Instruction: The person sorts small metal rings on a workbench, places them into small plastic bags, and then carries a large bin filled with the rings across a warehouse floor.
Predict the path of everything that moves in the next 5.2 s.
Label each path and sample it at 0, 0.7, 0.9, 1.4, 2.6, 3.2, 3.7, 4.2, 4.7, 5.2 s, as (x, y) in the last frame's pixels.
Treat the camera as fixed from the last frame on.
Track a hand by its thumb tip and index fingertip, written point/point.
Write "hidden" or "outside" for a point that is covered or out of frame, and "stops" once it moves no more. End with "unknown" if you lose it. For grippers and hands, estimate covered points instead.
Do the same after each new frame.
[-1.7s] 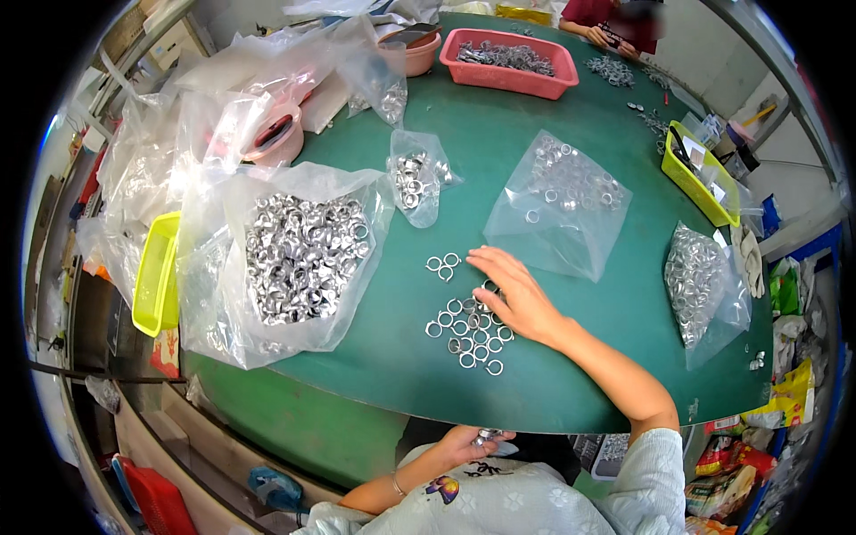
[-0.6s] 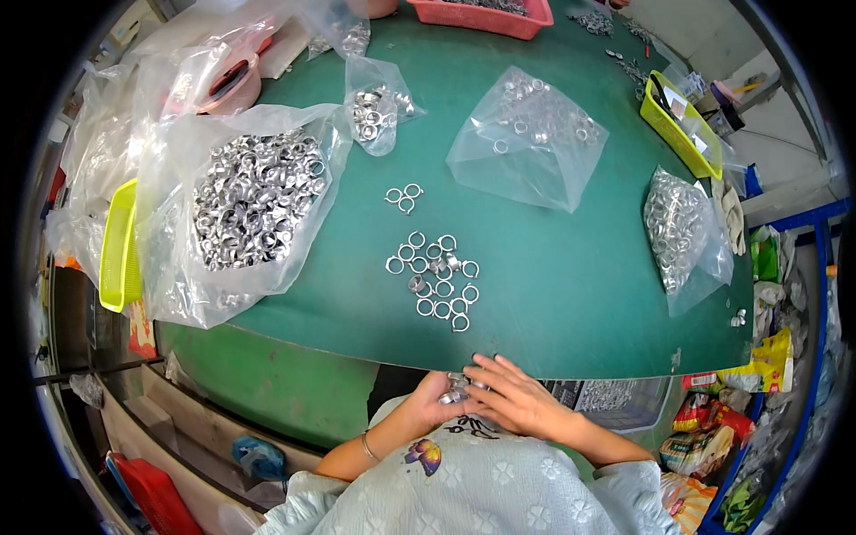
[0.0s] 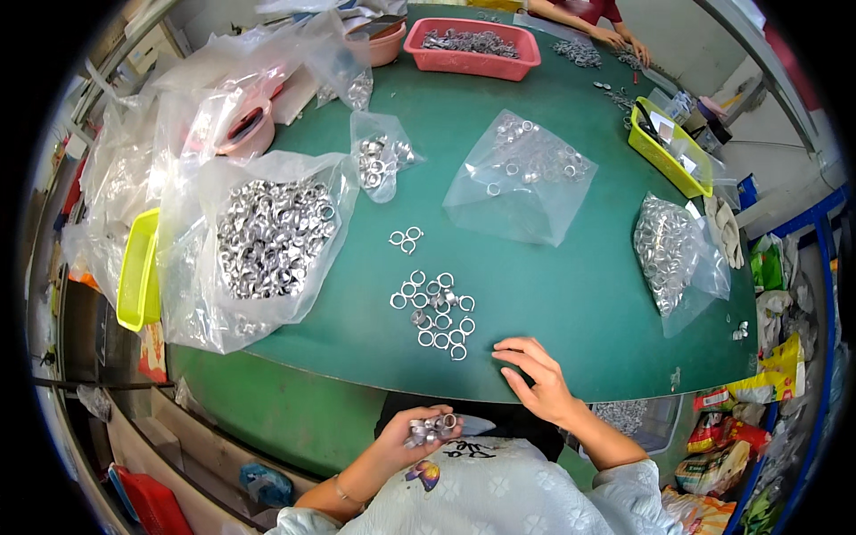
pile of metal rings: (436, 313) (436, 313) (436, 313) (444, 327) (452, 408) (467, 407) (462, 401) (444, 415) (447, 433) (472, 377)
left hand: (437, 411)/(451, 408) (518, 206)/(517, 188) (466, 360)/(485, 358) (452, 372)/(500, 391) (453, 379)/(484, 387) (456, 375)/(501, 395) (455, 383)/(496, 390) (449, 386)/(473, 388) (460, 433)/(465, 409) (465, 352)/(478, 347)
right hand: (506, 372)/(498, 356) (512, 361)/(508, 350) (498, 370)/(496, 335) (474, 367)/(469, 341) (453, 396)/(441, 370) (437, 368)/(416, 331) (409, 288)/(396, 246) (461, 434)/(441, 402) (452, 456)/(430, 441) (494, 392)/(500, 358)

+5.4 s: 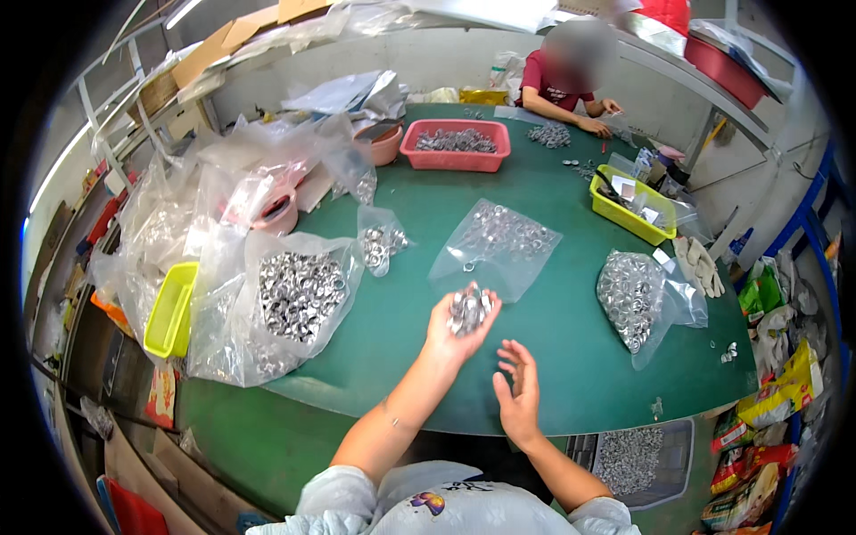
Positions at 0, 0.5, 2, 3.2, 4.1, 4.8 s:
partly filled clear bag of rings: (499, 246) (499, 246) (465, 284) (302, 524) (180, 510) (146, 520)
small clear bag of rings: (380, 241) (380, 241) (380, 241) (383, 198) (100, 440) hidden
left hand: (459, 292)/(470, 286) (458, 282)/(442, 267) (459, 255)/(461, 258) (284, 523)/(290, 521) (177, 507)/(183, 505) (159, 534)/(161, 529)
right hand: (491, 378)/(509, 345) (496, 346)/(520, 322) (540, 350)/(540, 340) (364, 145)/(373, 150) (90, 408)/(104, 411) unknown

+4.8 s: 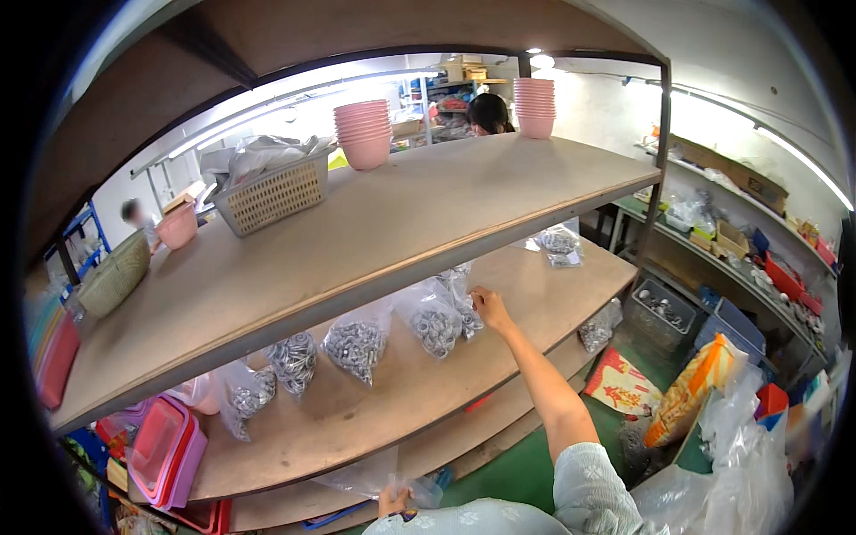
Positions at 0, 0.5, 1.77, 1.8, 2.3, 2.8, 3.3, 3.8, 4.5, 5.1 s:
partly filled clear bag of rings: (417, 492) (508, 426) (500, 306) stops
left hand: (406, 487)/(411, 491) (501, 386)/(510, 392) (479, 421)/(475, 412) (480, 417)/(476, 409) (437, 497)/(428, 489) outside outside unknown
right hand: (475, 294)/(473, 291) (518, 432)/(502, 392) (489, 290)/(501, 267) (491, 287)/(502, 266) (460, 383)/(453, 352) outside outside outside outside unknown

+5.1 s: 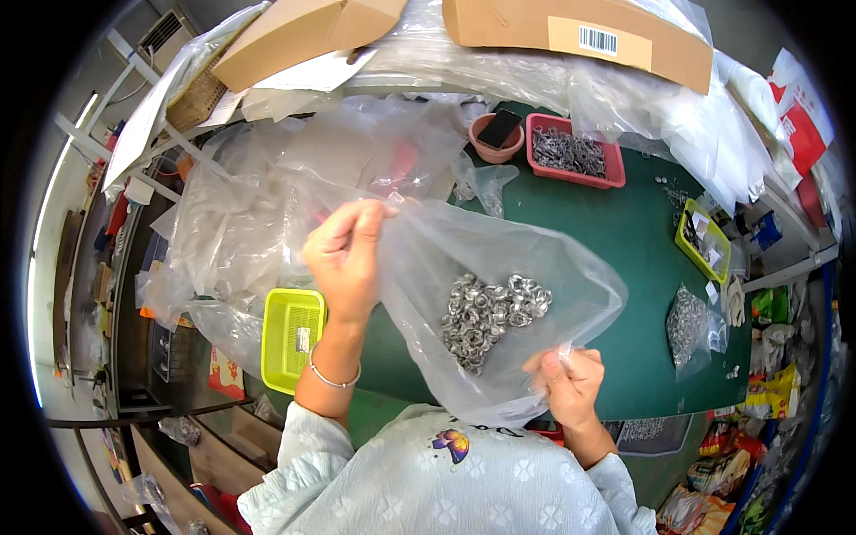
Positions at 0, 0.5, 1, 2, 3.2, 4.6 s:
large clear bag of rings: (492, 314) (509, 305) (499, 309) (302, 341) (158, 490) (168, 493)
left hand: (379, 207)/(390, 210) (503, 279)/(511, 283) (589, 330)/(591, 317) (326, 419)/(323, 404) (166, 486)/(179, 482) (171, 509)/(174, 516)
right hand: (542, 354)/(531, 368) (535, 324)/(528, 327) (523, 357)/(522, 339) (300, 328)/(298, 311) (104, 463)/(106, 467) (145, 512)/(150, 515)

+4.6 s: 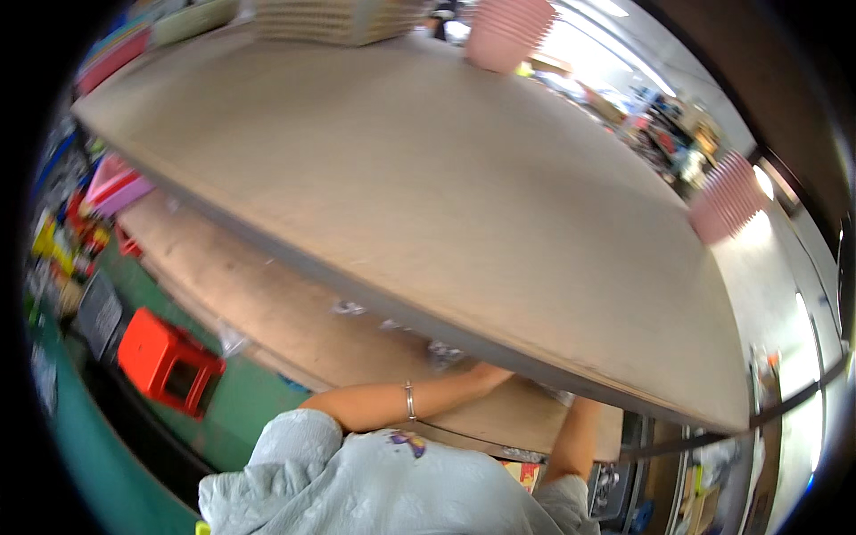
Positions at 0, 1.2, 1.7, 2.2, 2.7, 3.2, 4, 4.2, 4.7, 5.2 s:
left hand: (532, 364)/(538, 345) (103, 410)/(104, 394) (116, 446)/(116, 441) (120, 476)/(120, 473) (124, 476)/(125, 477) (86, 419)/(88, 422) (61, 361)/(65, 380) (66, 375)/(70, 382) unknown
right hand: (609, 330)/(606, 319) (158, 346)/(157, 345) (126, 368)/(130, 372) (131, 377)/(136, 381) (112, 367)/(117, 370) (76, 345)/(69, 334) (59, 352)/(65, 345) (60, 357)/(65, 349) unknown

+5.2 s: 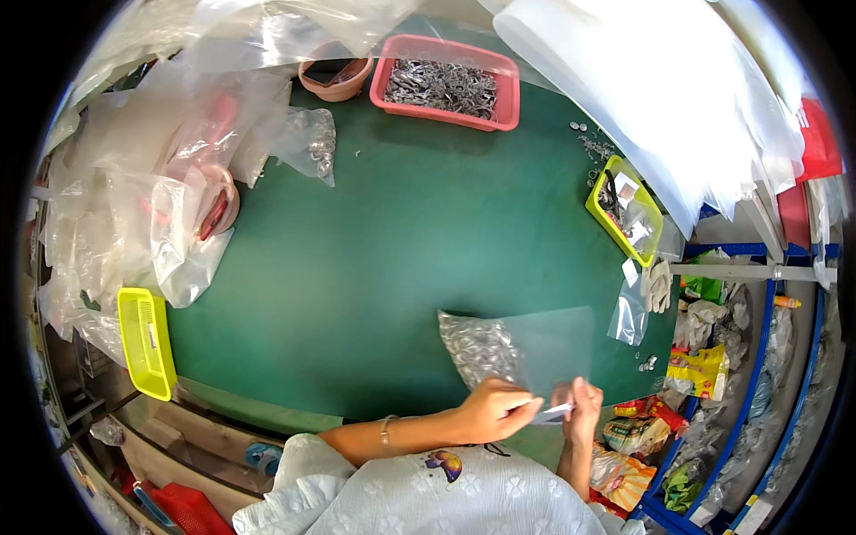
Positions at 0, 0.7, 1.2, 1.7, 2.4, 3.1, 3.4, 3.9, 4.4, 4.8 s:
full clear bag of metal parts: (492, 352) (450, 362) (453, 355) (391, 395) (187, 513) outside outside outside stops
left hand: (539, 399)/(514, 413) (482, 415)/(463, 418) (432, 398)/(408, 355) (413, 416)/(347, 361) (184, 478)/(179, 483) unknown
right hand: (580, 377)/(569, 409) (455, 373)/(493, 341) (489, 349)/(481, 344) (417, 378)/(429, 366) (161, 515)/(170, 500) (150, 532)/(169, 534) outside outside outside outside

